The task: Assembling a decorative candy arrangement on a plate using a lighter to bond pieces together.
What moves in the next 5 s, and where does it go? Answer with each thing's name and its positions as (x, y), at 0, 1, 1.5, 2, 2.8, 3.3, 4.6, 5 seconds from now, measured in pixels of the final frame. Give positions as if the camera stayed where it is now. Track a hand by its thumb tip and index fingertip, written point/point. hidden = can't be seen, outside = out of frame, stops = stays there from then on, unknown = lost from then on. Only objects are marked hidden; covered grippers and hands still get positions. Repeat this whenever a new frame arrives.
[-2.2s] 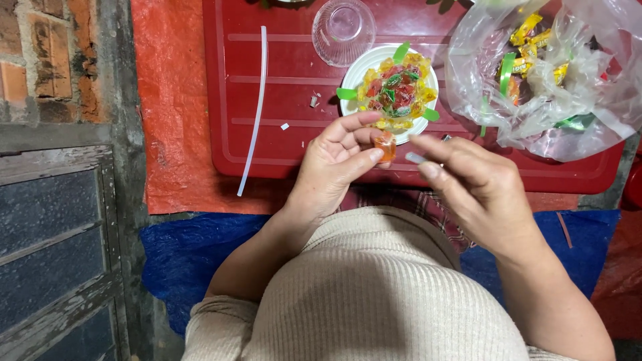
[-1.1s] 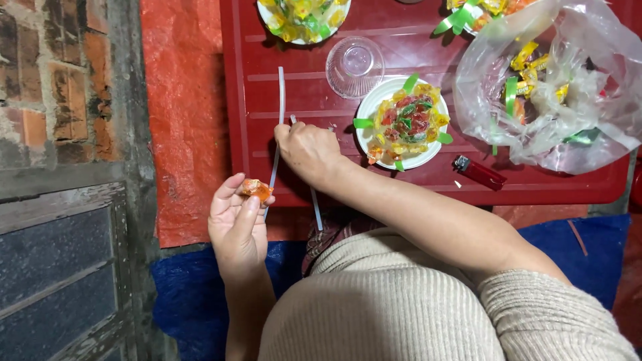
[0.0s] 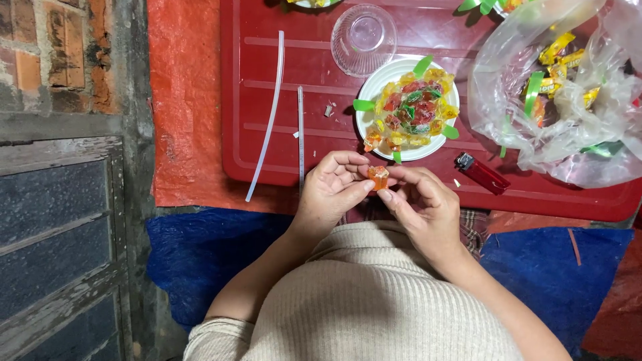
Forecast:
orange wrapped candy: (378, 178) (346, 154) (338, 140) (349, 131) (363, 127) (372, 124) stops
left hand: (372, 185)/(364, 160) (356, 165)/(357, 143) (346, 150)/(347, 134) (356, 144)/(357, 126) (367, 135)/(367, 117) (373, 131)/(376, 111) (379, 144)/(370, 98) (364, 149)/(351, 104)
right hand: (383, 189)/(390, 170) (413, 183)/(411, 169) (379, 165)/(370, 151) (378, 158)/(369, 139) (386, 161)/(376, 132) (384, 164)/(380, 136) (414, 176)/(419, 168) (442, 169)/(445, 163)

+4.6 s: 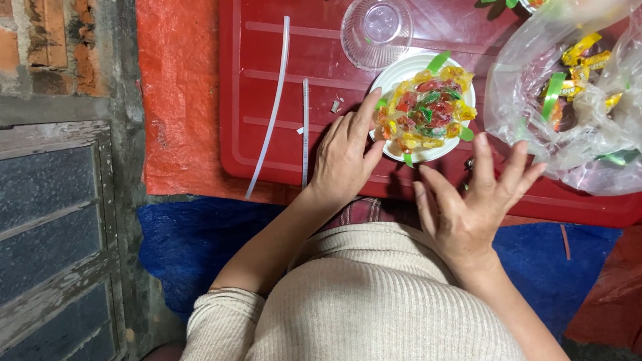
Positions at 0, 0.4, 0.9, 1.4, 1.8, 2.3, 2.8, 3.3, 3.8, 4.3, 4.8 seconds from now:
white plate with candy arrangement: (421, 107) (415, 108) (415, 108) (415, 108) (415, 108) (415, 108) (415, 108) (415, 108) (424, 112) (418, 122) (410, 129)
orange wrapped candy: (383, 118) (383, 118) (383, 118) (383, 118) (371, 126) (372, 131) (383, 133) stops
left hand: (380, 140)/(374, 92) (364, 146)/(354, 98) (299, 157)/(292, 131) (322, 150)/(322, 130) (362, 132)/(365, 111) (361, 137)/(364, 118) (344, 100)/(359, 86) (348, 100)/(372, 83) (357, 106)/(383, 88) (348, 147)/(370, 131) (354, 173)/(373, 163)
right hand: (417, 175)/(422, 167) (446, 169)/(450, 163) (463, 171)/(459, 163) (453, 176)/(457, 167) (470, 174)/(478, 163) (481, 161)/(491, 147) (453, 183)/(456, 175) (446, 172)/(444, 158) (451, 169)/(452, 153) (468, 158)/(466, 144) (473, 136)/(469, 122)

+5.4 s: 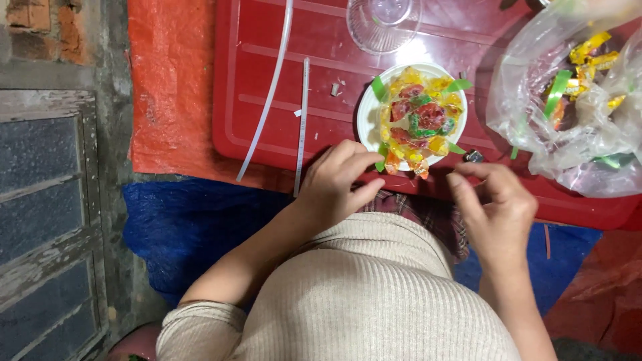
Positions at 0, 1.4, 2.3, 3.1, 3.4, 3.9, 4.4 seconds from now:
left hand: (378, 180)/(379, 158) (398, 159)/(395, 158) (403, 162)/(392, 158) stops
right hand: (455, 177)/(464, 167) (429, 162)/(430, 163) (426, 163)/(428, 167) (421, 164)/(426, 165) (424, 161)/(431, 164) (419, 169)/(427, 171) (420, 163)/(426, 168)

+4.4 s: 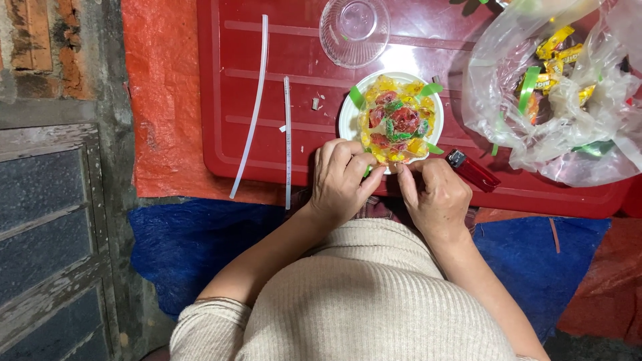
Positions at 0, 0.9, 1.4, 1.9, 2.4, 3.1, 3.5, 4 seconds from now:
left hand: (386, 163)/(374, 161) (384, 167)/(370, 162) (381, 179)/(368, 160) (367, 165)/(353, 151) (388, 182)/(383, 169) (376, 172)/(367, 157) (378, 173)/(367, 153) (371, 164)/(358, 145)
right hand: (403, 165)/(410, 169) (462, 154)/(473, 157) outside (564, 31)/(561, 11) (412, 186)/(415, 176) (405, 168)/(404, 167) (405, 165)/(404, 166) (404, 163)/(404, 164)

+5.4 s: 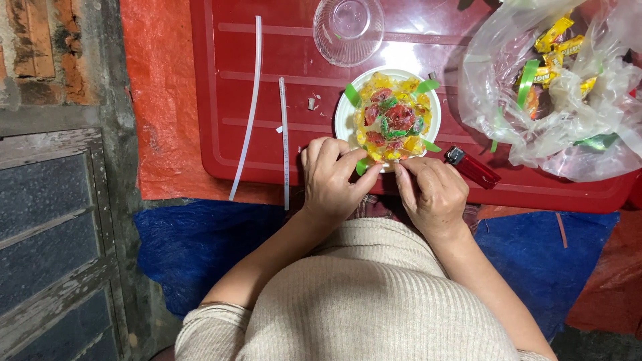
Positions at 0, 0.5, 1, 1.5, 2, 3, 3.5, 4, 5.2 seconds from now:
left hand: (384, 159)/(365, 157) (386, 160)/(364, 155) (383, 159)/(366, 158) (383, 162)/(365, 159) (384, 163)/(367, 158) (351, 141)/(349, 116) (379, 170)/(373, 154) (374, 170)/(356, 145) (369, 172)/(355, 145)

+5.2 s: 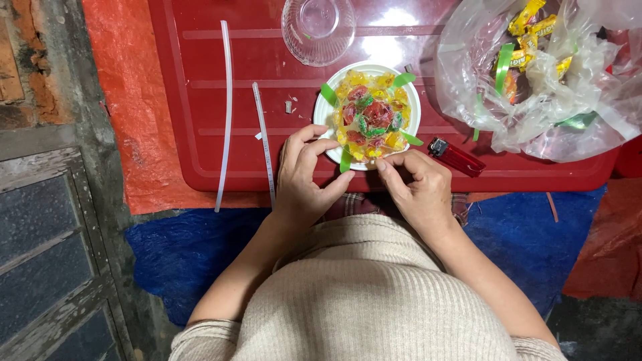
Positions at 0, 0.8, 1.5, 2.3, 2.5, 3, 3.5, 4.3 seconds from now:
orange wrapped candy: (510, 86) (510, 86) (510, 86) (510, 86) (510, 86) (498, 88) (500, 90) (443, 152)
left hand: (355, 171)/(338, 145) (356, 170)/(338, 144) (358, 172)/(339, 147) (336, 153)/(331, 148) (326, 144)/(323, 140) (324, 118)/(312, 101) (326, 116)/(313, 99) (371, 194)/(370, 162)
right hand: (381, 161)/(384, 166) (384, 162)/(392, 159) (382, 165)/(393, 166) (578, 73)/(594, 52) (564, 56)/(574, 37) (507, 113)/(508, 90) (497, 104)/(512, 97) (468, 152)/(467, 132)

